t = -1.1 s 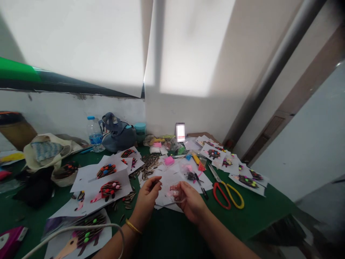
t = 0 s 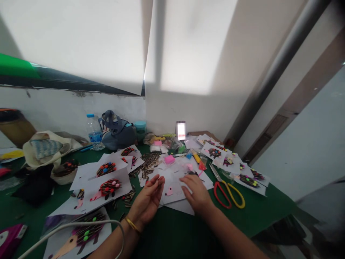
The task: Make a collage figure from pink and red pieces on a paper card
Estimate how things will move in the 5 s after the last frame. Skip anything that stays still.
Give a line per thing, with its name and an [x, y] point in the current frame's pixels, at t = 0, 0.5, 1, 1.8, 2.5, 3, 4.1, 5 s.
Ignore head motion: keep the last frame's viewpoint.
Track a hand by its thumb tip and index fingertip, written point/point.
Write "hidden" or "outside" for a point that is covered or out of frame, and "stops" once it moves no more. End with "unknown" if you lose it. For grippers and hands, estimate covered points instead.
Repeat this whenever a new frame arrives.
brown clay piece: [156, 186] hidden hidden hidden [166, 186] [163, 191] hidden hidden
left hand: [158, 183]/[157, 175] [156, 180]/[161, 177] [154, 179]/[167, 180] [159, 181]/[162, 189] [145, 174]/[158, 168] [144, 177]/[159, 169] [142, 177]/[162, 173] [138, 174]/[159, 168]
right hand: [184, 187]/[179, 179] [166, 186]/[161, 181] [161, 189]/[159, 187] [173, 187]/[168, 179] [171, 187]/[166, 180] [168, 192]/[170, 194] [153, 233]/[146, 201] [155, 233]/[149, 199]

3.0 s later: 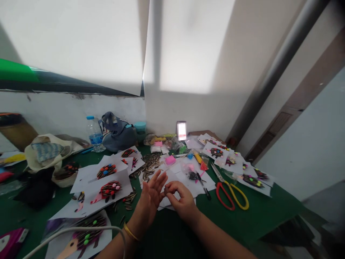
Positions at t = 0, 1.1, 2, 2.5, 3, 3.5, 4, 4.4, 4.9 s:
left hand: [144, 179]/[160, 171] [143, 179]/[162, 174] [138, 176]/[159, 170] [137, 177]/[157, 170] [139, 178]/[159, 172] [142, 179]/[161, 173] [145, 179]/[164, 175] [147, 179]/[165, 176] [169, 189]/[173, 187]
right hand: [169, 194]/[171, 196] [154, 237]/[146, 204] [156, 237]/[149, 202] [149, 239]/[145, 206] [149, 243]/[144, 209] [150, 235]/[146, 202] [154, 221]/[153, 192] [158, 212]/[154, 198] [169, 196]/[165, 186]

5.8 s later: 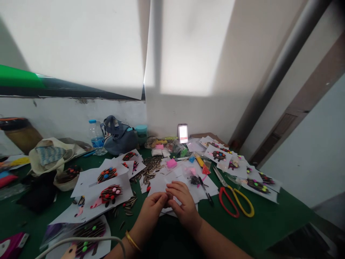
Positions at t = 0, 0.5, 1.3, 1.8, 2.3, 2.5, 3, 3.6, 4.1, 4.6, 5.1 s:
white paper card with pink figure: [182, 192] [182, 192] [182, 192] [182, 192] [182, 192] [182, 192] [182, 192] [175, 193] [175, 189] stops
brown clay piece: [168, 196] [168, 192] [169, 197] [169, 198] [169, 197] [168, 193] [163, 192] [162, 190] [169, 195] [168, 197] [171, 199]
left hand: [170, 196]/[172, 199] [167, 194]/[167, 188] [169, 196]/[170, 194] [169, 196]/[170, 195] [168, 196]/[171, 196] [167, 195]/[169, 190] [162, 188]/[163, 189] [162, 187]/[162, 187] [169, 196]/[166, 184] [169, 197]/[171, 188] [171, 199]/[174, 196]
right hand: [170, 201]/[166, 191] [172, 196]/[169, 187] [170, 200]/[167, 201] [169, 202]/[168, 203] [169, 200]/[167, 202] [170, 198]/[167, 200] [186, 184]/[183, 180] [184, 190]/[179, 186] [172, 198]/[171, 201] [173, 199]/[173, 201] [173, 201]/[173, 204]

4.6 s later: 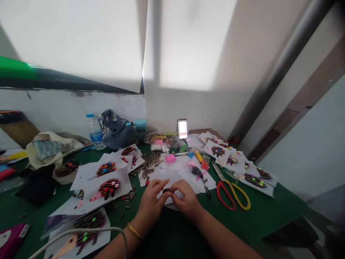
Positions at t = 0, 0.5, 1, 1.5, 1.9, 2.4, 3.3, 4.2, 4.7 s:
white paper card with pink figure: [172, 181] [172, 181] [172, 181] [175, 188] [175, 192] [175, 189] stops
brown clay piece: [167, 191] [169, 192] [154, 184] hidden hidden hidden hidden hidden hidden
pink sculpting tool: hidden hidden hidden hidden hidden hidden [183, 197] [186, 206] [183, 207]
black pen: [206, 187] [206, 187] [203, 183] [201, 181] hidden hidden [213, 183] stops
left hand: [167, 190]/[170, 182] [169, 192]/[172, 189] [161, 182]/[161, 180] [166, 190]/[167, 191] [166, 192]/[164, 194] [166, 194]/[165, 194] [166, 196]/[168, 193] stops
right hand: [171, 193]/[171, 194] [171, 194]/[171, 197] [195, 180]/[191, 177] [204, 173]/[200, 170] [205, 172]/[206, 172] [201, 169]/[201, 172] [182, 198]/[180, 191] [183, 202]/[180, 205] [183, 205]/[179, 207]

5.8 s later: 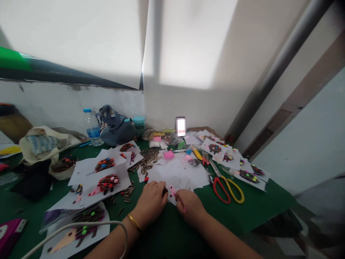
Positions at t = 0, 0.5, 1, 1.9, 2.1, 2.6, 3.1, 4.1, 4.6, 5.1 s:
white paper card with pink figure: [175, 183] [175, 183] [175, 183] [175, 183] [175, 183] [175, 183] [173, 182] [171, 180] [169, 178] [169, 178]
pink sculpting tool: [181, 203] [181, 202] [184, 202] [185, 202] [184, 202] [185, 202] [190, 193] [201, 178] stops
red clay in plastic bag: [205, 162] [205, 162] [205, 162] [205, 162] [205, 162] [205, 162] [205, 162] [205, 156] [189, 166] [176, 185]
right hand: [180, 200]/[177, 202] [181, 200]/[177, 202] [182, 199]/[179, 202] [183, 199]/[180, 202] [182, 199]/[179, 202] [183, 199]/[180, 202] [195, 181]/[193, 182] [203, 155]/[206, 157] [187, 170]/[186, 165] [174, 187]/[175, 172]

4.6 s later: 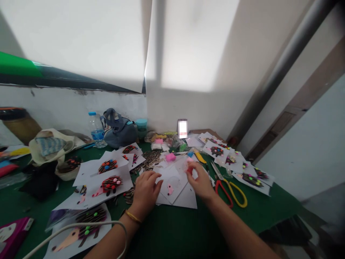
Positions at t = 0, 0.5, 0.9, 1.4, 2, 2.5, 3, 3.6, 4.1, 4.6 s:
red clay in plastic bag: [190, 169] [178, 187] [177, 188] [176, 187] [177, 187] [176, 187] [176, 188] stops
left hand: [161, 181]/[161, 177] [165, 186]/[167, 184] [170, 188]/[170, 188] [167, 189]/[170, 189] [169, 189]/[169, 193] [168, 188]/[169, 191] [170, 190]/[171, 194] [170, 189]/[171, 194] [172, 192]/[173, 197] [171, 192]/[172, 196]
right hand: [188, 172]/[188, 168] [176, 189]/[177, 175] [175, 190]/[175, 176] [175, 189]/[174, 178] [174, 189]/[173, 178] [175, 189]/[173, 180] [175, 189]/[171, 181] [175, 189]/[170, 183] stops

